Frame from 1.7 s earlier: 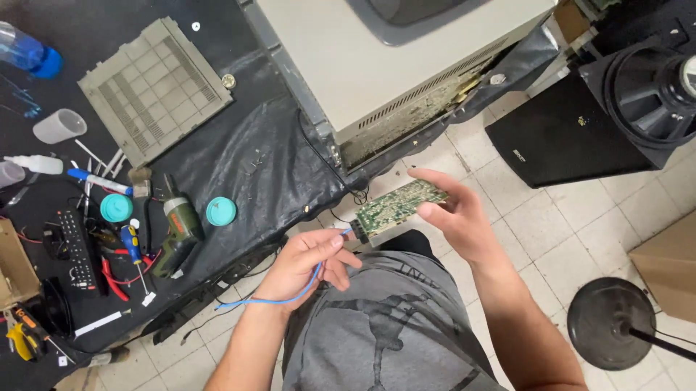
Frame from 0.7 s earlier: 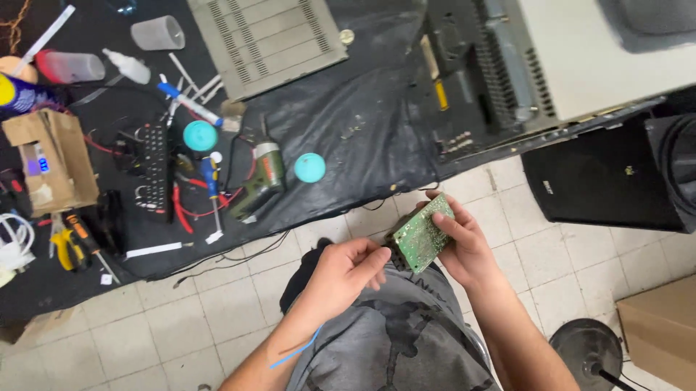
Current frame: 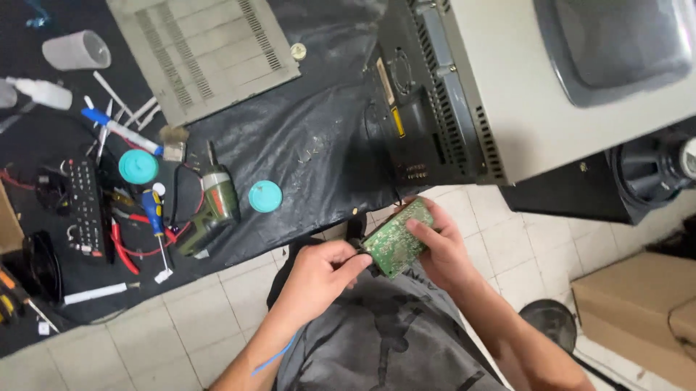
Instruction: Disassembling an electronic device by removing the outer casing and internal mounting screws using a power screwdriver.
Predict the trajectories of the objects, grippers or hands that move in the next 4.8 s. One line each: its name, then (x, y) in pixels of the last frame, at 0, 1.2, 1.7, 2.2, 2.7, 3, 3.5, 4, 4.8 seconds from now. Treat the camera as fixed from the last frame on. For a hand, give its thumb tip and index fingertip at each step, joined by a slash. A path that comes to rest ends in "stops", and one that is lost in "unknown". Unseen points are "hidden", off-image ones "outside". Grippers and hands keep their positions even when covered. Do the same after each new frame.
green circuit board: (397, 238) (330, 233) (340, 241) (412, 234) (512, 226) (499, 201) (488, 175) (449, 233) (359, 183)
blue wire: (278, 354) (121, 207) (120, 187) stops
left hand: (367, 258)/(352, 276) (190, 190)/(158, 157) (297, 238)/(322, 227) (385, 271)/(397, 214) (516, 269)/(499, 207) (495, 234)/(473, 199) (481, 223)/(474, 209) (415, 212)/(397, 197) (354, 210)/(349, 169)
right hand: (410, 221)/(405, 201) (343, 216)/(345, 199) (358, 227)/(359, 213) (425, 226)/(428, 201) (554, 246)/(518, 193) (527, 226)/(520, 171) (535, 197)/(524, 143) (480, 253)/(468, 199) (411, 216)/(406, 207)

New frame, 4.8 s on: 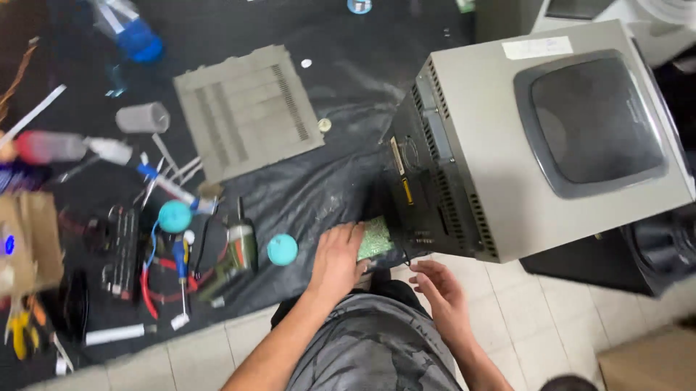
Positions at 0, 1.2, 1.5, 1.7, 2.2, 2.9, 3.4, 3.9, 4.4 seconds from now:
green power screwdriver: (241, 248) (241, 248) (241, 248) (242, 244) (224, 218) (343, 105) (343, 94) (348, 101) (343, 67)
grey stereo unit: (527, 157) (504, 166) (504, 183) (486, 185) (513, 161) (522, 180) (522, 178) (521, 178) (499, 155)
grey top cover with window: (560, 141) (533, 126) (528, 136) (505, 139) (532, 112) (543, 111) (538, 102) (527, 96) outside
left hand: (365, 264)/(363, 225) (396, 28)/(426, 65) (280, 148)/(288, 153) (259, 264)/(235, 230) (225, 247)/(235, 227) (341, 127)/(351, 109) (339, 111)/(345, 126) (346, 130)/(342, 80) (320, 59)/(344, 56)
right hand: (421, 275)/(417, 266) (503, 271)/(492, 271) (486, 264)/(504, 246) (493, 267)/(491, 278) (488, 254)/(513, 232) (510, 285)/(500, 281) (510, 287)/(502, 282) (502, 286)/(507, 276) (411, 212)/(381, 221)

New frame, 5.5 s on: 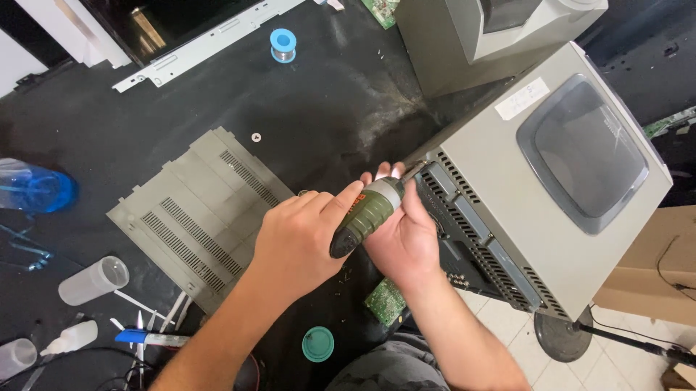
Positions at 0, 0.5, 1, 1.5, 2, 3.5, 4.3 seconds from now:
green power screwdriver: (368, 212) (363, 221) (354, 227) (349, 251) (400, 262) (290, 299) (439, 364)
grey top cover with window: (560, 174) (560, 174) (560, 174) (560, 174) (560, 174) (560, 174) (685, 188)
left hand: (348, 226)/(360, 189) (360, 239)/(358, 192) (369, 241)/(360, 197) (361, 275)/(351, 222) (409, 279)/(390, 231) (271, 324)/(273, 285) (508, 141)/(483, 121)
right hand: (411, 180)/(395, 166) (457, 222)/(441, 202) (432, 151)/(428, 167) (409, 164)/(417, 176) (465, 137)/(464, 128) (494, 357)/(521, 385) (587, 347)/(634, 296)

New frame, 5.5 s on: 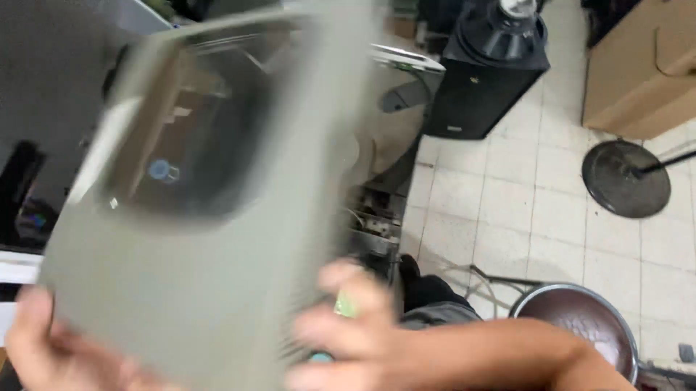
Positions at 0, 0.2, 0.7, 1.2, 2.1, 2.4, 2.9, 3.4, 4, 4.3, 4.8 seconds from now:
green power screwdriver: (250, 362) (250, 362) (250, 362) (232, 371) (330, 337) (335, 323) (342, 309) (334, 313) (328, 323) stops
grey top cover with window: (201, 195) (125, 262) (143, 321) (156, 316) stops
left hand: (37, 295)/(75, 248) (88, 344)/(56, 335) outside (300, 366)/(271, 351) (386, 350)/(352, 299) (385, 345)/(351, 298) (386, 341)/(347, 298) (384, 337)/(345, 294) stops
right hand: outside/(304, 377) outside/(221, 321) (231, 342)/(213, 305) (322, 311)/(308, 304) (391, 266)/(372, 264) (384, 268)/(366, 267) (384, 265)/(368, 270) (392, 250)/(394, 243) (390, 248)/(390, 247) (387, 252)/(387, 249) (393, 261)/(392, 254)

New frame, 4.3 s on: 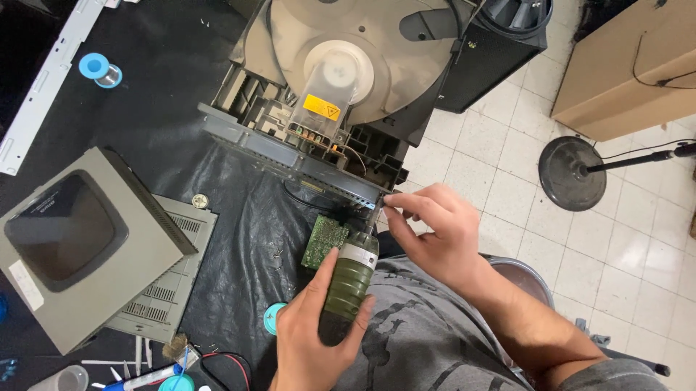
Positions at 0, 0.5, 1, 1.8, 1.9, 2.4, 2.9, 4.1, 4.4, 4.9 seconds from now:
green power screwdriver: (349, 285) (348, 286) (346, 291) (278, 244) (278, 244) (288, 240) (272, 238) (267, 240) stops
left hand: (371, 301)/(334, 248) (369, 300)/(333, 249) (367, 307)/(327, 258) (298, 261)/(261, 220) (297, 261)/(261, 220) (267, 261)/(261, 213) (279, 249)/(253, 208) (278, 252)/(246, 208) stops
right hand: (387, 207)/(389, 204) (390, 218)/(391, 210) (386, 217)/(389, 206) (389, 204)/(392, 205) (389, 207)/(393, 207) (383, 230)/(385, 234) (345, 232)/(351, 235) (323, 215)/(313, 215) (322, 208)/(306, 204) (321, 208)/(304, 205)

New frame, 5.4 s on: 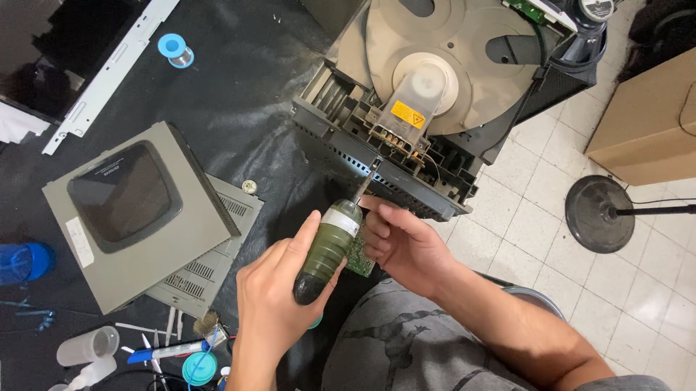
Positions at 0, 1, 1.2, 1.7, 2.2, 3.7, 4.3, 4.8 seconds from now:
green power screwdriver: (328, 249) (292, 212) (294, 214) (289, 214) (285, 214) (276, 220) (281, 214) (280, 216)
left hand: (337, 259)/(316, 215) (306, 225)/(280, 184) (304, 225)/(281, 186) (293, 225)/(277, 186) (291, 224)/(274, 186) (296, 234)/(270, 188) stops
right hand: (382, 209)/(363, 204) (374, 221)/(360, 215) (369, 231)/(376, 225) (377, 176)/(382, 177) (375, 179)/(372, 189) (331, 221)/(319, 209) (331, 224)/(321, 214) (328, 227)/(319, 215)

